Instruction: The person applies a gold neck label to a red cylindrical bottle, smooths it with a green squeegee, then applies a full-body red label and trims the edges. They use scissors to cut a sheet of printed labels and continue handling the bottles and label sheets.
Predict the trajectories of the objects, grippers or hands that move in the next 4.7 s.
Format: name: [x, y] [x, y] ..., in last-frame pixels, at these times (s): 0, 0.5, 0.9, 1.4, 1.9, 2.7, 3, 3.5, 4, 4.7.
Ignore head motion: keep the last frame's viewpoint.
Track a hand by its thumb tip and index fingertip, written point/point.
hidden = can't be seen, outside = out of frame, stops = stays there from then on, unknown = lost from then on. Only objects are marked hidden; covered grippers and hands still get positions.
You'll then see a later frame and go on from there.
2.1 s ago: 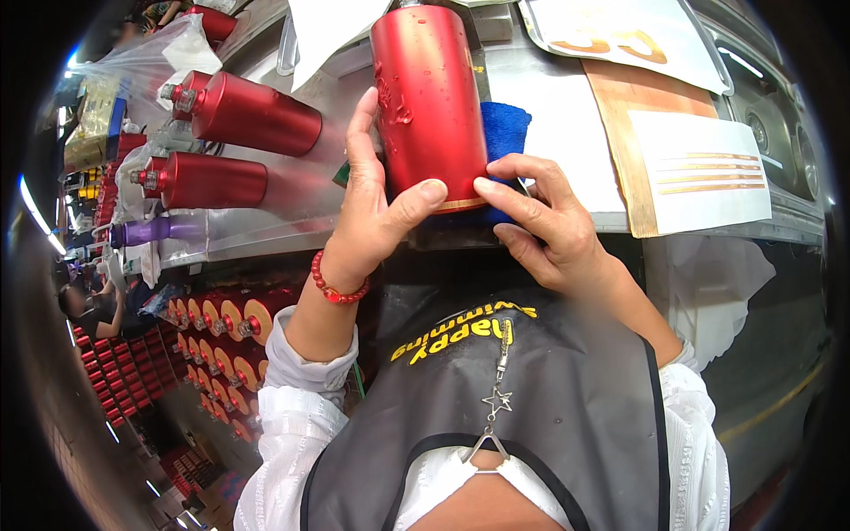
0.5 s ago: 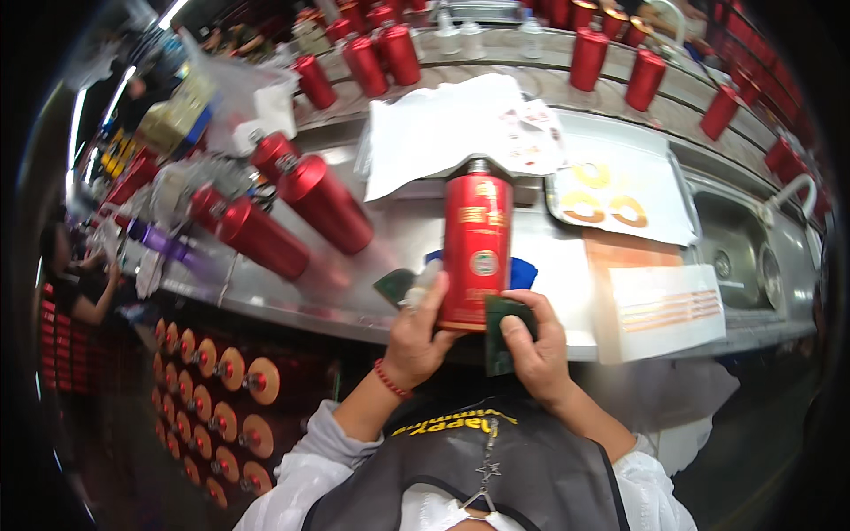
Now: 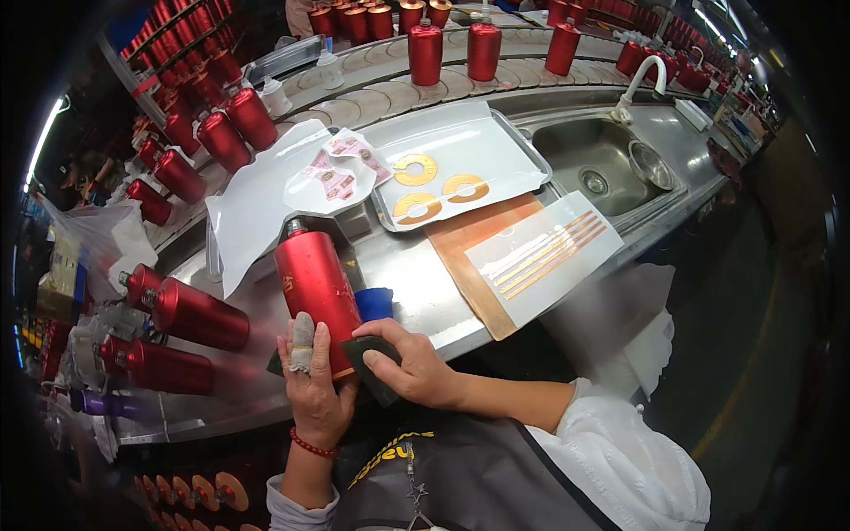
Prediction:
red bottle with gold trim: [319, 295] [318, 303] [319, 302] [326, 299] [328, 304] outside outside outside outside outside
dark green squeegee: [373, 365] [379, 367] [385, 365] [403, 351] [404, 326] [304, 447] [290, 467] [229, 336] hidden hidden
green half-round squeegee: [276, 362] [276, 362] [276, 362] [276, 362] [276, 362] [276, 362] [276, 362] [276, 362] [276, 362] [253, 362]
left hand: [359, 364]/[318, 325] [349, 375]/[299, 341] [357, 373]/[303, 336] [330, 378]/[290, 326] [300, 221]/[310, 230] unknown
right hand: [369, 356]/[358, 331] [374, 356]/[364, 333] [380, 354]/[369, 334] [400, 344]/[383, 320] [389, 353]/[377, 292] [286, 448]/[262, 428] [275, 468]/[260, 456] [221, 340]/[201, 351] [155, 296]/[148, 279] [152, 302]/[153, 293]

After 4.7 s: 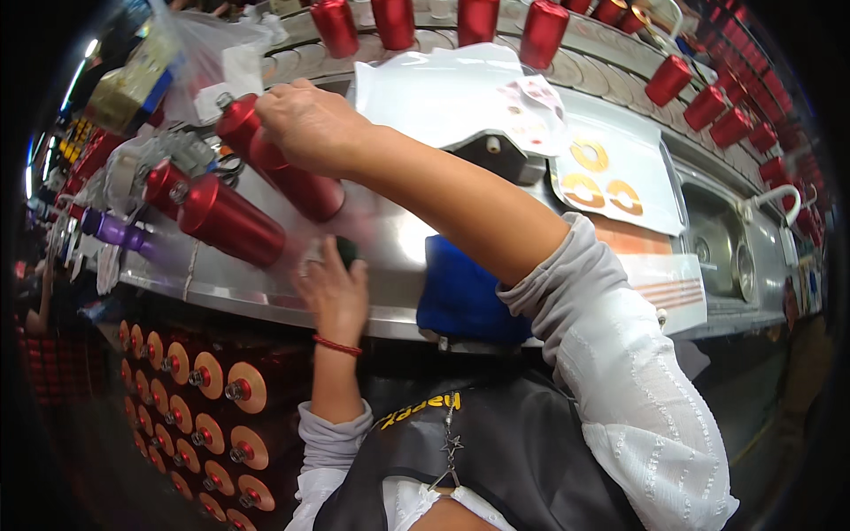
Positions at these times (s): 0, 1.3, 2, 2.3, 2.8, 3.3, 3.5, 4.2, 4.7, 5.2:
red cylindrical bottle: [300, 179] [335, 262] [378, 245] [383, 241] [389, 242] [376, 248] [380, 242] [388, 241] stops
dark green squeegee: hidden hidden [649, 192] [537, 207] [454, 236] [443, 257] [436, 254] [434, 230] [428, 215] [429, 212]
green half-round squeegee: [341, 252] hidden [289, 260] stops
gold ring-shaped neck label: [588, 154] [660, 184] [616, 155] [479, 162] [385, 172] [364, 247] [362, 247] [367, 240] stops
left hand: [363, 266]/[328, 236] [322, 285]/[264, 223] [340, 285]/[340, 181] [392, 290]/[316, 222] [429, 290]/[332, 229] [329, 271]/[326, 239] [343, 274]/[311, 229] [345, 266]/[318, 208] [348, 268]/[320, 206] [342, 261]/[321, 205]
right hand: [263, 137]/[269, 127] [672, 185]/[678, 187] [635, 140]/[623, 144] [503, 134]/[493, 159] [389, 168]/[388, 184] [385, 224]/[402, 232] [392, 214]/[407, 225] [395, 206]/[384, 189] [392, 233]/[383, 189] [394, 228]/[385, 191]

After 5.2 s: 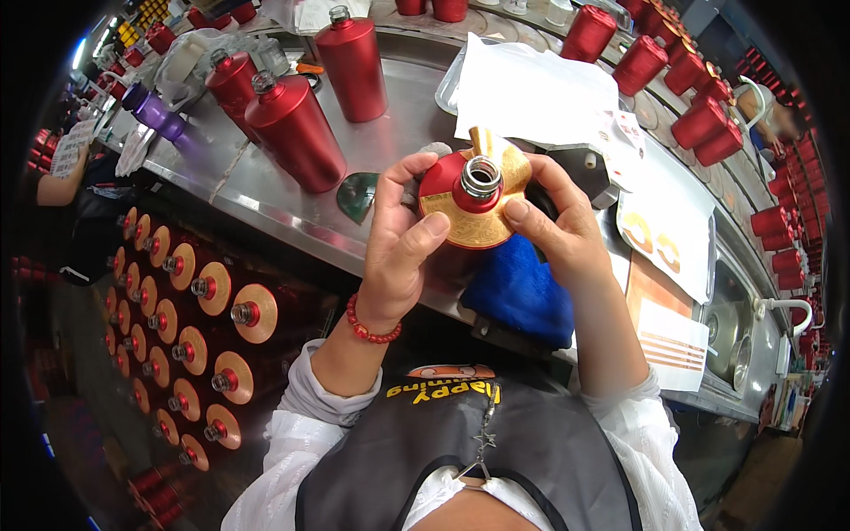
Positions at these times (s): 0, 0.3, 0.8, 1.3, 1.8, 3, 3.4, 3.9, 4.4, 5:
red cylindrical bottle: [470, 212] [471, 213] [471, 212] [470, 210] [467, 205] [462, 199] [465, 194] [467, 202] [465, 211] [466, 213]
gold ring-shaped neck label: [475, 203] [476, 203] [477, 204] [482, 203] [475, 195] [467, 188] [468, 183] [470, 191] [467, 203] [469, 205]
left hand: [443, 217]/[431, 153] [450, 220]/[433, 153] [451, 216]/[439, 151] [483, 268]/[457, 226] [475, 248]/[484, 244] [487, 260]/[480, 252] [491, 250]/[502, 240] [493, 263]/[497, 250] [471, 240]/[421, 184] [458, 243]/[417, 192]
right hand: [507, 206]/[497, 166] [509, 209]/[500, 164] [506, 209]/[500, 169] [507, 203]/[501, 168] [497, 206]/[505, 175] [502, 187]/[502, 167] [503, 184]/[499, 161] [504, 196]/[499, 153] [490, 212]/[490, 168] [495, 211]/[491, 172]

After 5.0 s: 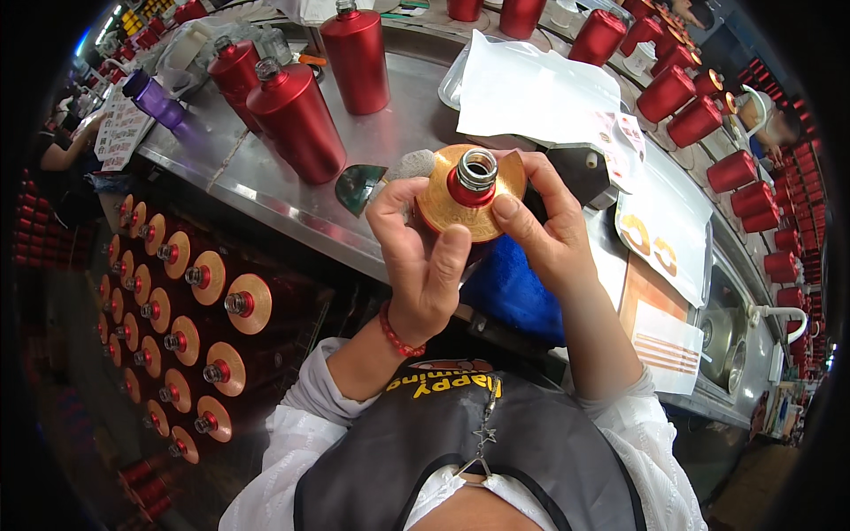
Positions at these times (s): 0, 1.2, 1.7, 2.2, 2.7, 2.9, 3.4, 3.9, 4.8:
dark green squeegee: [534, 206] [543, 204] [543, 211] [537, 225] [536, 220] [535, 219] [536, 213] [530, 223] [533, 248]
left hand: [460, 230]/[421, 179] [487, 251]/[504, 246] [500, 248]/[432, 167] [491, 232]/[428, 156] [457, 204]/[440, 146] [465, 206]/[442, 147] [493, 245]/[446, 174] [454, 230]/[445, 217] [474, 220]/[448, 158]
right hand: [497, 201]/[494, 163] [506, 203]/[512, 171] [510, 205]/[521, 189] [531, 172]/[515, 163] [511, 210]/[503, 163] [508, 212]/[502, 165] [515, 210]/[504, 166] [510, 231]/[501, 184] [518, 241]/[512, 194]

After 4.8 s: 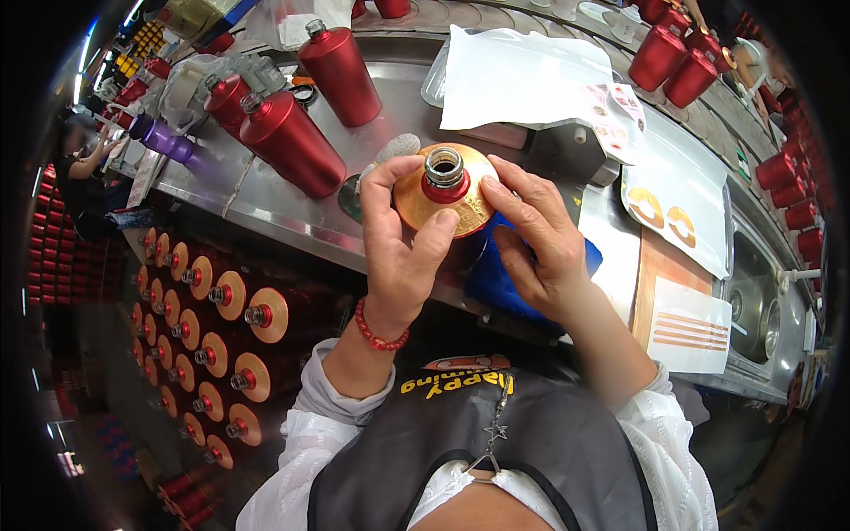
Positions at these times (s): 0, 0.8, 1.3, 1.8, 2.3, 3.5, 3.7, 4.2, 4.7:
dark green squeegee: [518, 234] [519, 237] [528, 223] [511, 210] [508, 203] [519, 240] stops
left hand: [449, 213]/[416, 157] [447, 199]/[429, 154] [454, 253]/[401, 147] [420, 222]/[414, 156] [472, 225]/[445, 195] [440, 208]/[416, 167] [452, 211]/[417, 162] [436, 196]/[432, 149] [452, 195]/[438, 147]
right hand: [505, 229]/[485, 182] [511, 230]/[483, 185] [497, 235]/[497, 164] [463, 209]/[474, 147] [501, 205]/[484, 154] [506, 234]/[494, 174] [505, 234]/[491, 174] [510, 236]/[490, 178] [511, 238]/[489, 179]

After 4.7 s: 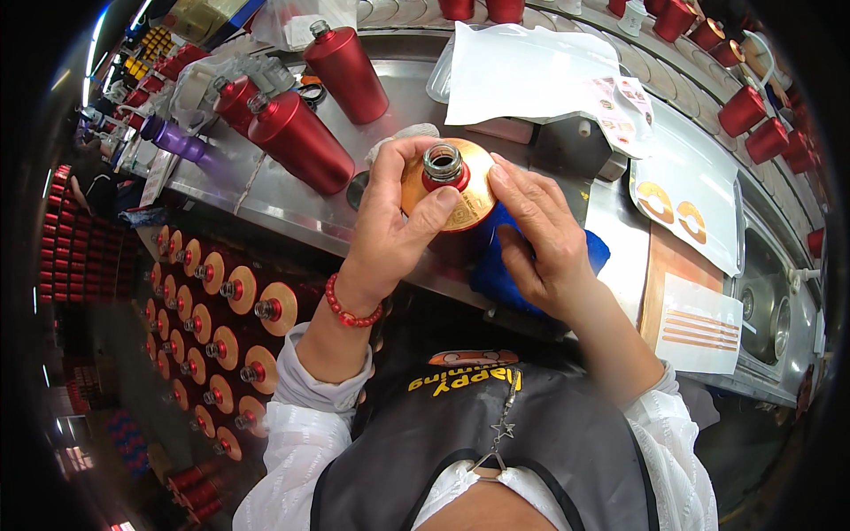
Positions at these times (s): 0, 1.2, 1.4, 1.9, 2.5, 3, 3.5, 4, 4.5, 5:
dark green squeegee: [522, 239] [462, 210] [495, 262] [524, 182] [522, 187] [532, 210] [531, 233] [541, 214] [531, 207] [530, 207]
left hand: [452, 189]/[440, 141] [476, 240]/[411, 143] [473, 240]/[410, 147] [465, 214]/[419, 148] [472, 224]/[410, 149] [476, 229]/[439, 186] [465, 233]/[433, 196] [455, 221]/[442, 215] [454, 219]/[418, 183] [462, 215]/[415, 170]
right hand: [515, 232]/[490, 172] [506, 243]/[496, 217] [518, 266]/[511, 251] [513, 161]/[516, 150] [515, 165]/[519, 153] [526, 198]/[530, 172] [523, 226]/[526, 200] [534, 196]/[537, 178] [525, 187]/[529, 170] [524, 189]/[527, 172]

